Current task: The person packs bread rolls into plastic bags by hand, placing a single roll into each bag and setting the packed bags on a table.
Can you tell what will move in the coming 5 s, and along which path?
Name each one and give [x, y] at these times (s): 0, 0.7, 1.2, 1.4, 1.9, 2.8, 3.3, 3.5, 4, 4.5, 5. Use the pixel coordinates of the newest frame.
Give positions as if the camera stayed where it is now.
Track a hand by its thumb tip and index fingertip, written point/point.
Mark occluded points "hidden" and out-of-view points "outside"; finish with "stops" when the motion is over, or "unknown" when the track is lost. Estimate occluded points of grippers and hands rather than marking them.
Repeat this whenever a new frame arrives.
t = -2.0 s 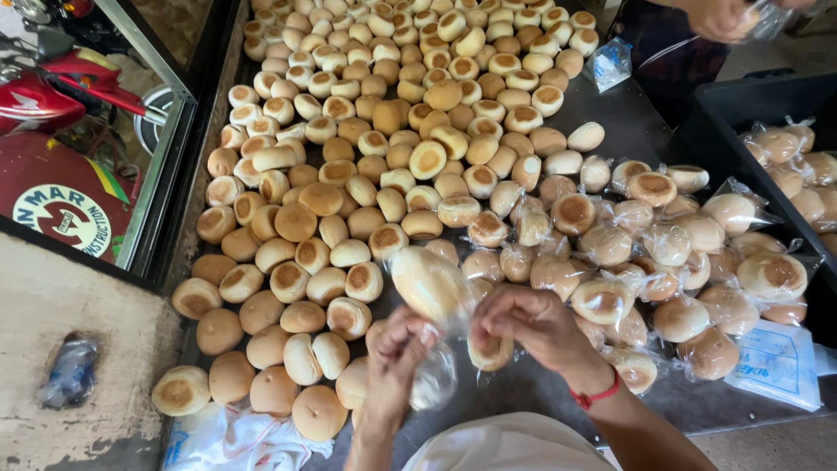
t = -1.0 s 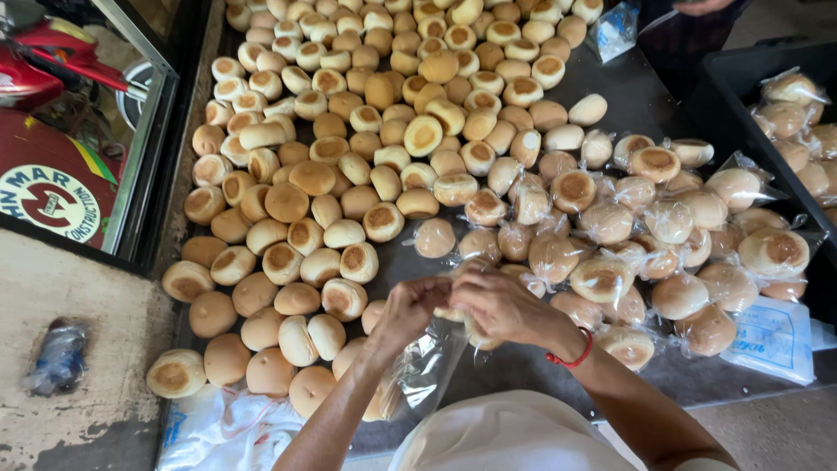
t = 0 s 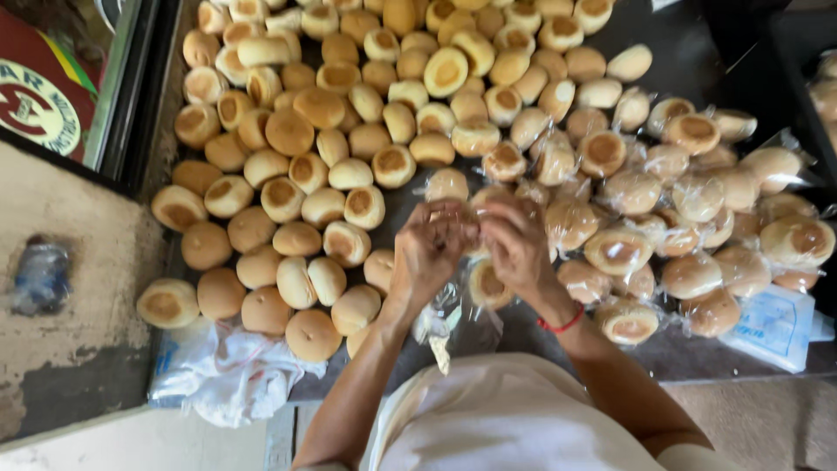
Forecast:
golden-brown bread roll: [432, 149] [432, 149] [432, 149] [432, 149] [429, 148] [457, 219] [435, 231] [473, 263] [489, 267] [502, 322] [484, 307]
small clear plastic bag: [442, 307] [448, 265] [460, 254] [446, 256] [376, 259] [436, 249] [428, 239] [471, 257] [489, 268] [503, 314] [485, 300]
left hand: [459, 228]/[469, 223] [433, 215]/[428, 206] [445, 241]/[445, 253] [430, 244]/[435, 247] [366, 255]/[374, 246] [425, 239]/[427, 200] [470, 254]/[492, 214] [431, 258]/[448, 229] [451, 254]/[449, 249] [487, 274]/[493, 272] [474, 275]/[475, 271]
right hand: [483, 228]/[481, 219] [456, 245]/[451, 246] [488, 224]/[503, 208] [448, 246]/[448, 238] [437, 160]/[425, 123] [447, 236]/[464, 190] [470, 254]/[463, 238] [492, 261]/[494, 260] [517, 258]/[508, 237] [535, 284]/[526, 287] [484, 260]/[475, 254]

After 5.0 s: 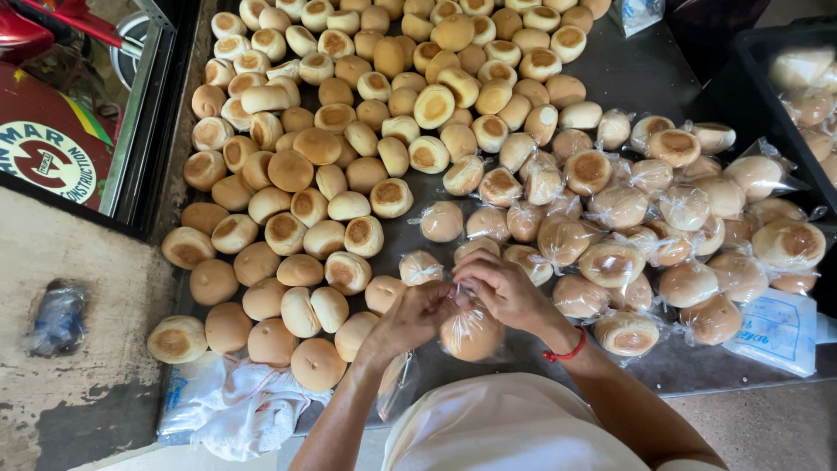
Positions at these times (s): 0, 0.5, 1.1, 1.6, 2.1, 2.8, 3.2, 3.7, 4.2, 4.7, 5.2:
golden-brown bread roll: [471, 332] [457, 299] [479, 211] stops
pale bread roll with toasted centre: [391, 198] [391, 198] [391, 198] [391, 198] [391, 198] [393, 243] [416, 273] [431, 330] [422, 248] [445, 340] [482, 344]
small clear plastic bag: [471, 326] [457, 297] [479, 211] stops
small clear plastic bag: hidden hidden [420, 277] [449, 266] [388, 252] [373, 268] [402, 277] [406, 335] [409, 266] [443, 339] [486, 342]
left hand: [460, 302]/[462, 298] [456, 277]/[461, 276] [432, 255]/[418, 215] [436, 254]/[441, 249] [359, 278]/[357, 271] [400, 277]/[373, 246] [404, 292]/[397, 247] [406, 301]/[409, 287] [417, 273]/[411, 259] [424, 304]/[432, 316] [452, 322]/[454, 322]
right hand: [470, 287]/[460, 282] [458, 288]/[453, 275] [505, 234]/[507, 226] [483, 241]/[475, 247] [416, 236]/[415, 226] [406, 236]/[401, 220] [427, 302]/[410, 257] [465, 309]/[454, 303] [455, 269]/[453, 267] [455, 296]/[453, 291] [455, 308]/[448, 307]

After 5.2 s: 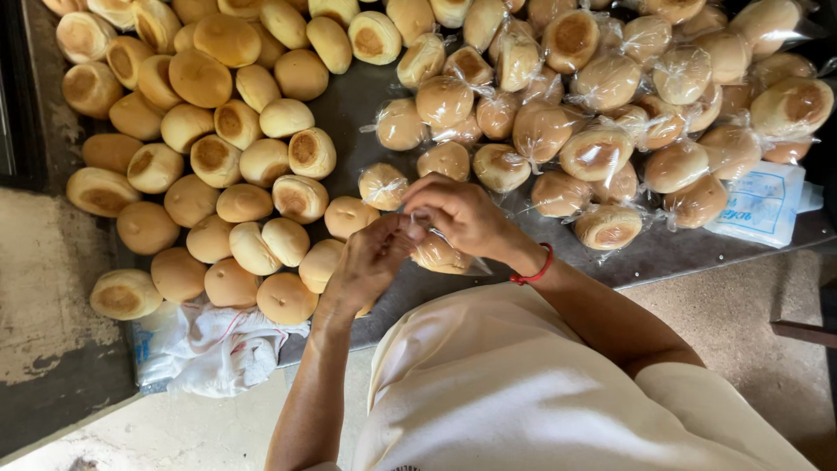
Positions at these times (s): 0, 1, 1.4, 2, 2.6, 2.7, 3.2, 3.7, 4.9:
pale bread roll with toasted centre: [442, 251] [430, 179] [441, 41] stops
small clear plastic bag: [442, 249] [434, 177] [441, 41] stops
stack of clear plastic bags: [160, 347] [160, 347] [159, 332] [127, 342] [407, 193] [407, 195] [381, 201] [411, 253] [400, 265]
clear wrapper with blue print: [148, 347] [148, 347] [148, 335] [96, 350] [392, 193] [394, 196] [399, 175] [431, 152] [19, 256]
left hand: [414, 232]/[417, 232] [289, 230]/[281, 224] [166, 332]/[128, 343] [55, 369]/[62, 363] [352, 187]/[371, 193] [359, 191]/[364, 183] [375, 213]/[376, 201] [397, 227]/[371, 202] outside
right hand: [416, 217]/[408, 217] [440, 153]/[446, 165] [492, 138]/[489, 148] [497, 164]/[497, 171] [404, 183]/[403, 173] [415, 173]/[420, 153] [398, 129]/[395, 129] [449, 78]/[455, 82] [412, 221]/[402, 220]

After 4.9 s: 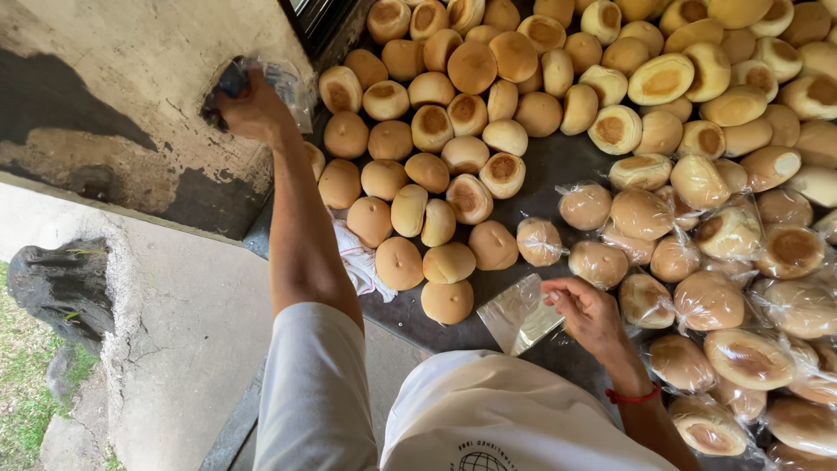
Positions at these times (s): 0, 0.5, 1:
clear wrapper with blue print: [277, 94] [370, 137] [583, 321]
crumpled bundle of blue and clear plastic: [233, 89] [353, 121] [597, 314]
left hand: [247, 62]/[220, 85] [354, 147]/[358, 154] [586, 302]/[582, 295]
right hand: [554, 294]/[545, 286] [546, 282]/[540, 270] [585, 288]/[594, 275]

